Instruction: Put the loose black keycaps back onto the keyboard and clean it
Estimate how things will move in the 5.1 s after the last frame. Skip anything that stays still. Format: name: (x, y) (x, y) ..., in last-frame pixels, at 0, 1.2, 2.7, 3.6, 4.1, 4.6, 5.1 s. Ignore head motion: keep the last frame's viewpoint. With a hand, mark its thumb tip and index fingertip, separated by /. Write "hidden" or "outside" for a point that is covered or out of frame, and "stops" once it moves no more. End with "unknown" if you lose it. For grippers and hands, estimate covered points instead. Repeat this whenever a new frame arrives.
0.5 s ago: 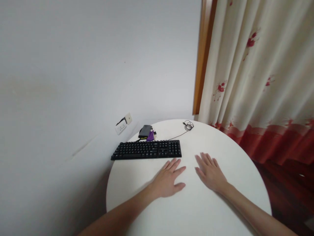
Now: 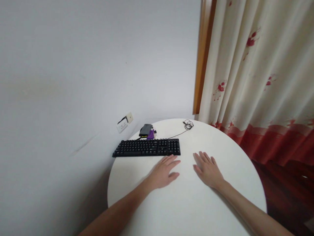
black wired keyboard: (147, 147) (188, 159) (196, 161) (204, 165) (201, 152) (198, 147) (196, 151)
left hand: (176, 171)/(179, 159) (154, 165)/(153, 154) (160, 172)/(162, 158) (164, 176)/(165, 161) (159, 149)/(160, 154) (163, 148)/(163, 141) (161, 149)/(161, 144)
right hand: (196, 165)/(196, 154) (221, 160)/(221, 153) (212, 137)/(216, 139) (242, 161)/(244, 157) (245, 145)/(245, 141) (230, 140)/(234, 136) (229, 145)/(230, 143)

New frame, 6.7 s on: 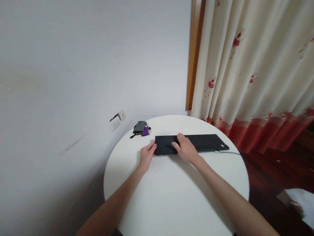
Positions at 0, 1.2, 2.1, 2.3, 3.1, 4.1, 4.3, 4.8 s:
black wired keyboard: (190, 144) (187, 144) (190, 144) (190, 144) (188, 137) (188, 161) (187, 163) (188, 153)
left hand: (157, 144)/(156, 141) (156, 144)/(154, 141) (157, 145)/(155, 142) (156, 144)/(155, 141) (155, 145)/(153, 139) (146, 158)/(146, 154) (147, 161)/(145, 156) (155, 154)/(155, 151)
right hand: (173, 144)/(177, 135) (216, 129)/(227, 123) (185, 143)/(185, 138) (209, 132)/(209, 131) (226, 129)/(225, 126) (233, 163)/(230, 160) (229, 165)/(229, 159) (224, 147)/(222, 145)

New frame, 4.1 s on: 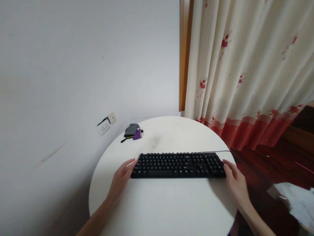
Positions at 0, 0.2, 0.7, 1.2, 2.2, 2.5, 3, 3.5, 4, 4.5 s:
black wired keyboard: (179, 165) (178, 168) (180, 156) (185, 156) stops
thin white cleaning brush: hidden hidden hidden hidden hidden (144, 129) (160, 127) (181, 130) (177, 132) (173, 136)
left hand: (135, 166)/(136, 160) (136, 169)/(135, 162) (145, 160)/(146, 156) (140, 145)/(141, 144) (143, 137)/(140, 134) (144, 134)/(141, 133) (156, 137)/(156, 138) (158, 135)/(158, 136) (150, 135)/(152, 135) (149, 150)/(150, 155)
right hand: (224, 165)/(222, 161) (220, 167)/(220, 160) (215, 149)/(214, 146) (205, 138)/(204, 135) (184, 133)/(180, 133) (182, 134)/(178, 135) (175, 140)/(172, 135) (179, 136)/(177, 135) (179, 137)/(178, 133) (180, 138)/(178, 137)

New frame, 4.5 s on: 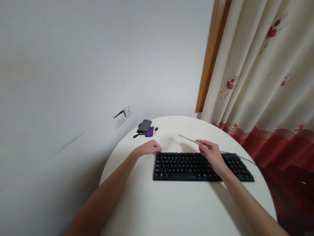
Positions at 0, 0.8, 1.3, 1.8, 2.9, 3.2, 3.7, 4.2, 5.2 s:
thin white cleaning brush: (190, 140) (167, 153) (170, 154) (168, 153) (170, 154) (175, 154) (180, 154) (186, 153) (181, 154)
left hand: (161, 150)/(161, 155) (157, 155)/(159, 156) stops
right hand: (199, 144)/(196, 142) (175, 148)/(176, 150) (180, 149)/(180, 152) (175, 148)/(177, 151) (179, 150)/(180, 153) (185, 151)/(185, 153) (190, 151)/(189, 154) (197, 149)/(195, 151) (192, 149)/(191, 152)

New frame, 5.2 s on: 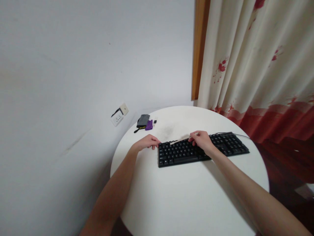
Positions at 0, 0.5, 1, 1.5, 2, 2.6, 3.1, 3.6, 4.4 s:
thin white cleaning brush: (181, 140) (182, 139) (182, 139) (182, 139) (180, 140) (185, 139) (183, 140) (183, 140) (193, 137)
right hand: (190, 134)/(189, 136) (191, 135)/(191, 137) (192, 135)/(192, 137) (192, 135)/(192, 138) (189, 136)/(190, 139) (193, 135)/(194, 138) (192, 136)/(194, 139) (192, 136)/(195, 140) (202, 134)/(203, 136)

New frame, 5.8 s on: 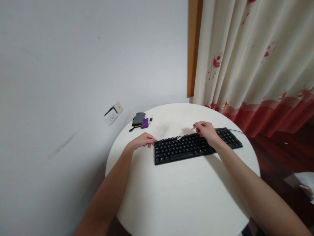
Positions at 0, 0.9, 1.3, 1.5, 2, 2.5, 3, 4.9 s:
thin white cleaning brush: (187, 133) (194, 132) (196, 131) (194, 131) (191, 133) (200, 131) (203, 130) (218, 128)
right hand: (194, 123)/(193, 127) (201, 123)/(200, 125) (204, 124)/(202, 126) (203, 123)/(201, 126) (199, 125)/(198, 128) (208, 123)/(207, 126) (212, 123)/(210, 128) (230, 118)/(229, 117)

